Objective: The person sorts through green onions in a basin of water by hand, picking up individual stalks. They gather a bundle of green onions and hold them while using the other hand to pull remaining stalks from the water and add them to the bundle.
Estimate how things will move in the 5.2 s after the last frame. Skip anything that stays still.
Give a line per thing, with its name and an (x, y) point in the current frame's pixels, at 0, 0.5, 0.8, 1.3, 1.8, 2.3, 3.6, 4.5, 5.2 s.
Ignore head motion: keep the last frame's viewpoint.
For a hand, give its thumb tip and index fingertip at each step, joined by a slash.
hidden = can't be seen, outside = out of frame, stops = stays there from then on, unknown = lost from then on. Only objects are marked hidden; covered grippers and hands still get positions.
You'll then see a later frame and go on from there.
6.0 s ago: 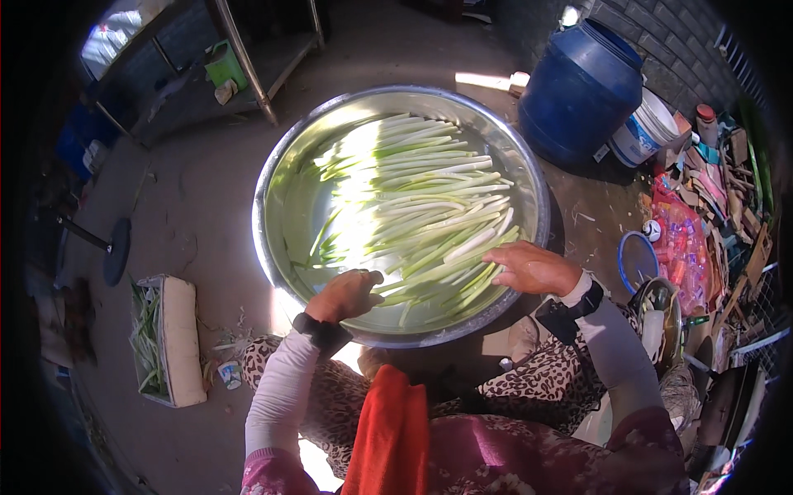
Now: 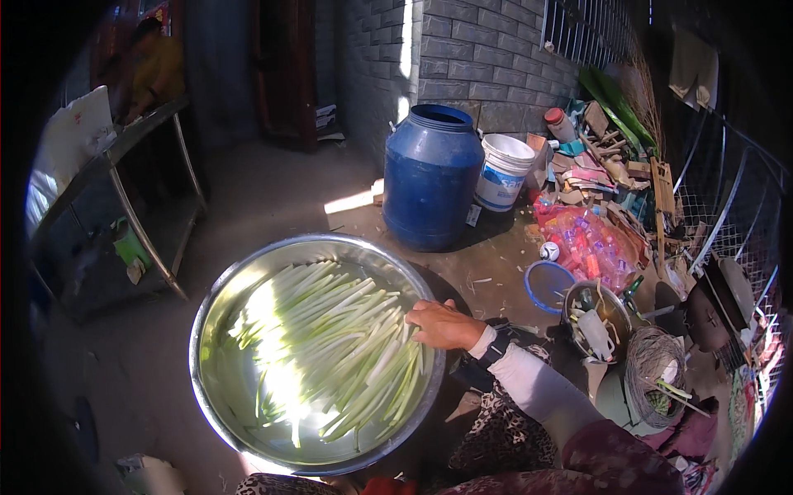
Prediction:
right hand: (416, 338)/(411, 323) (420, 341)/(414, 326) (419, 342)/(411, 327) (401, 335)/(393, 320) (410, 352)/(404, 340) (415, 351)/(408, 339) (420, 338)/(412, 326) (406, 403)/(401, 397) (388, 425)/(386, 412)

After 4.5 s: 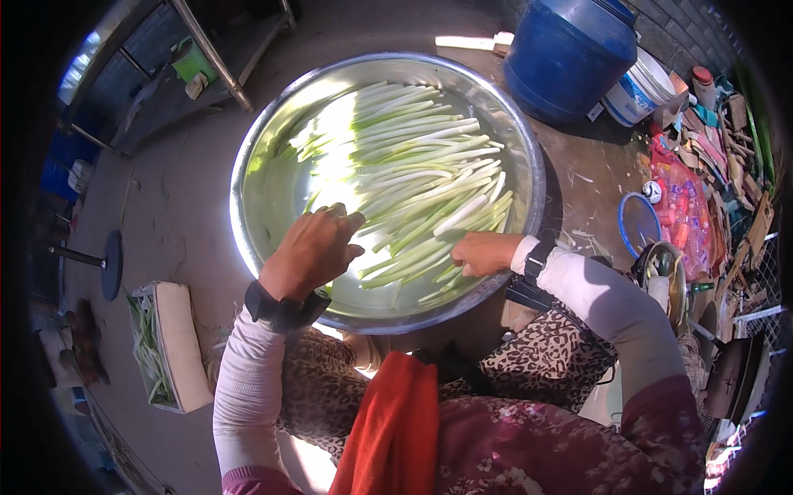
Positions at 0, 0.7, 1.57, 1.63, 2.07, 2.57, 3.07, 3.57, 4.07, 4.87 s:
left hand: (355, 251)/(357, 224) (332, 258)/(332, 234) (342, 252)/(340, 230) (343, 251)/(341, 229) (349, 244)/(349, 220) (341, 232)/(340, 220) (336, 236)/(330, 213) (315, 229)/(316, 220) (290, 248)/(287, 227) (293, 256)/(288, 234)
right hand: (469, 274)/(464, 264) (432, 287)/(435, 271) (405, 279)/(406, 279) (408, 270)/(409, 271) (442, 225)/(441, 225) (631, 218)/(632, 201) (642, 164)/(633, 155) (489, 82)/(479, 73) (354, 264)/(355, 253) (376, 303)/(380, 302)

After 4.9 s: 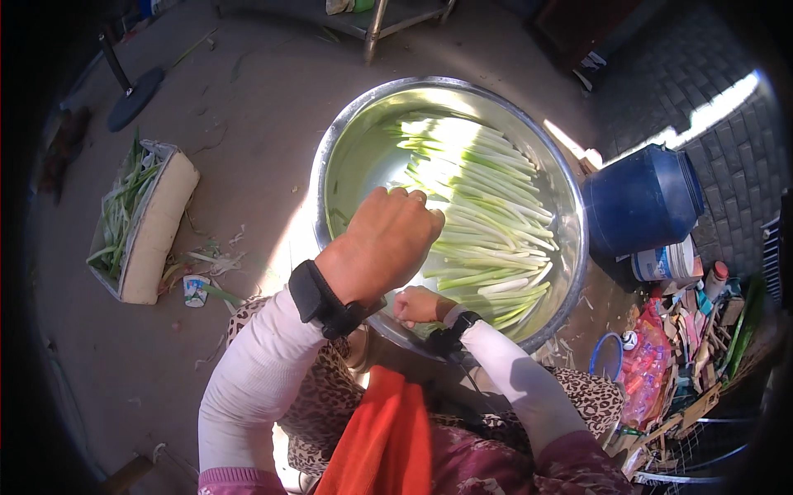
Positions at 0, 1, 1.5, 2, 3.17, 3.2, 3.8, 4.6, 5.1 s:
left hand: (417, 245)/(425, 222) (414, 245)/(422, 225) (410, 247)/(422, 217) (414, 245)/(430, 222) (430, 239)/(441, 220) (431, 240)/(441, 221) (455, 247)/(462, 230) (431, 236)/(433, 230) (434, 236)/(437, 229)
right hand: (399, 314)/(401, 315) (417, 268)/(420, 258) (401, 264)/(394, 260) (450, 257)/(448, 252) (436, 285)/(439, 285) (447, 281)/(449, 281) (605, 323)/(608, 320) (394, 298)/(388, 295) (415, 277)/(414, 278)

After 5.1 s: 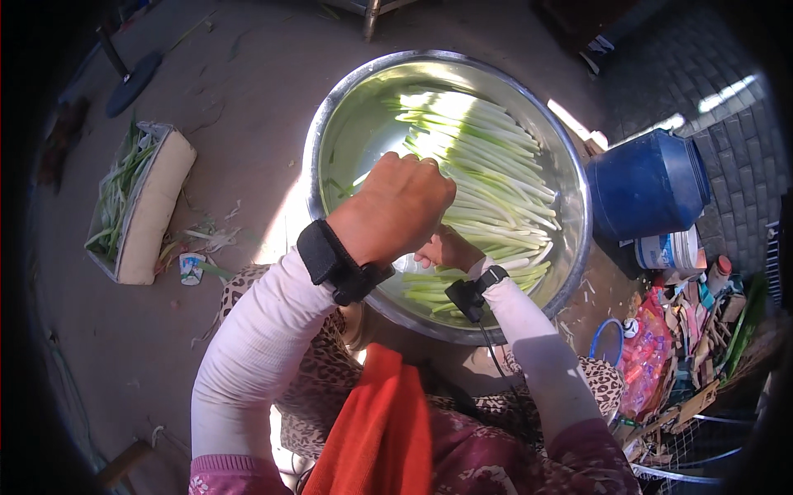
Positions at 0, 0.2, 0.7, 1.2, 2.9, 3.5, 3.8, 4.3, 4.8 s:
left hand: (428, 207)/(431, 199) (430, 206)/(430, 200) (430, 203)/(435, 198) (435, 216)/(440, 199) (417, 203)/(420, 198) (424, 224)/(442, 200) (424, 226)/(443, 201) (444, 219)/(462, 198) (435, 205)/(436, 202)
right hand: (411, 253)/(410, 253) (404, 282)/(399, 276) (415, 264)/(416, 265) (588, 256)/(584, 256) (381, 270)/(379, 266) (488, 287)/(482, 285) (491, 302)/(479, 301) (459, 265)/(452, 251) (458, 293)/(454, 287)

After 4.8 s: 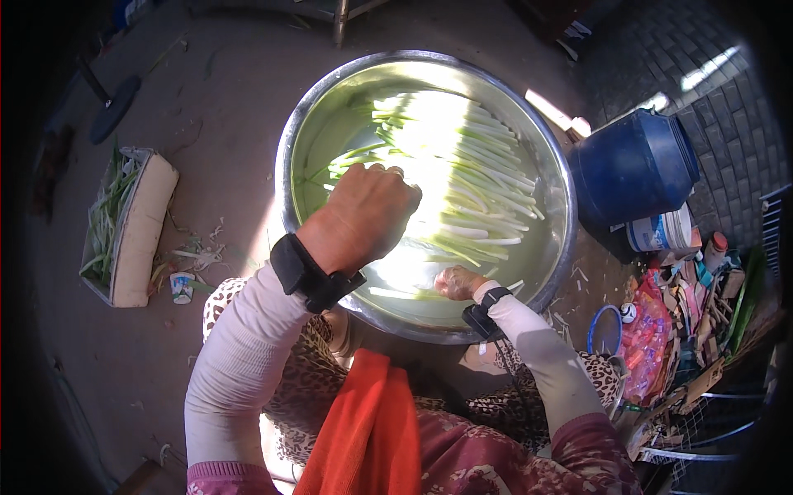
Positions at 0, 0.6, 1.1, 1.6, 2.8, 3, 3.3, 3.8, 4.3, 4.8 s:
bunch of trimmed green onions: (446, 176) (447, 200) stops
left hand: (398, 207)/(399, 205) (402, 219)/(408, 200) (406, 222)/(411, 205) (384, 233)/(402, 205) (400, 236)/(411, 215) (384, 236)/(395, 217) (391, 227)/(397, 220) (391, 224)/(395, 219) (389, 220)/(402, 212) (398, 224)/(395, 223)
right hand: (444, 292)/(439, 287) (466, 270)/(464, 268) (444, 292)/(441, 286) (645, 267)/(636, 255) (666, 301)/(660, 278) (659, 280)/(647, 253) (593, 270)/(596, 255) (482, 311)/(481, 299) (482, 298)/(477, 295) (480, 304)/(477, 295)

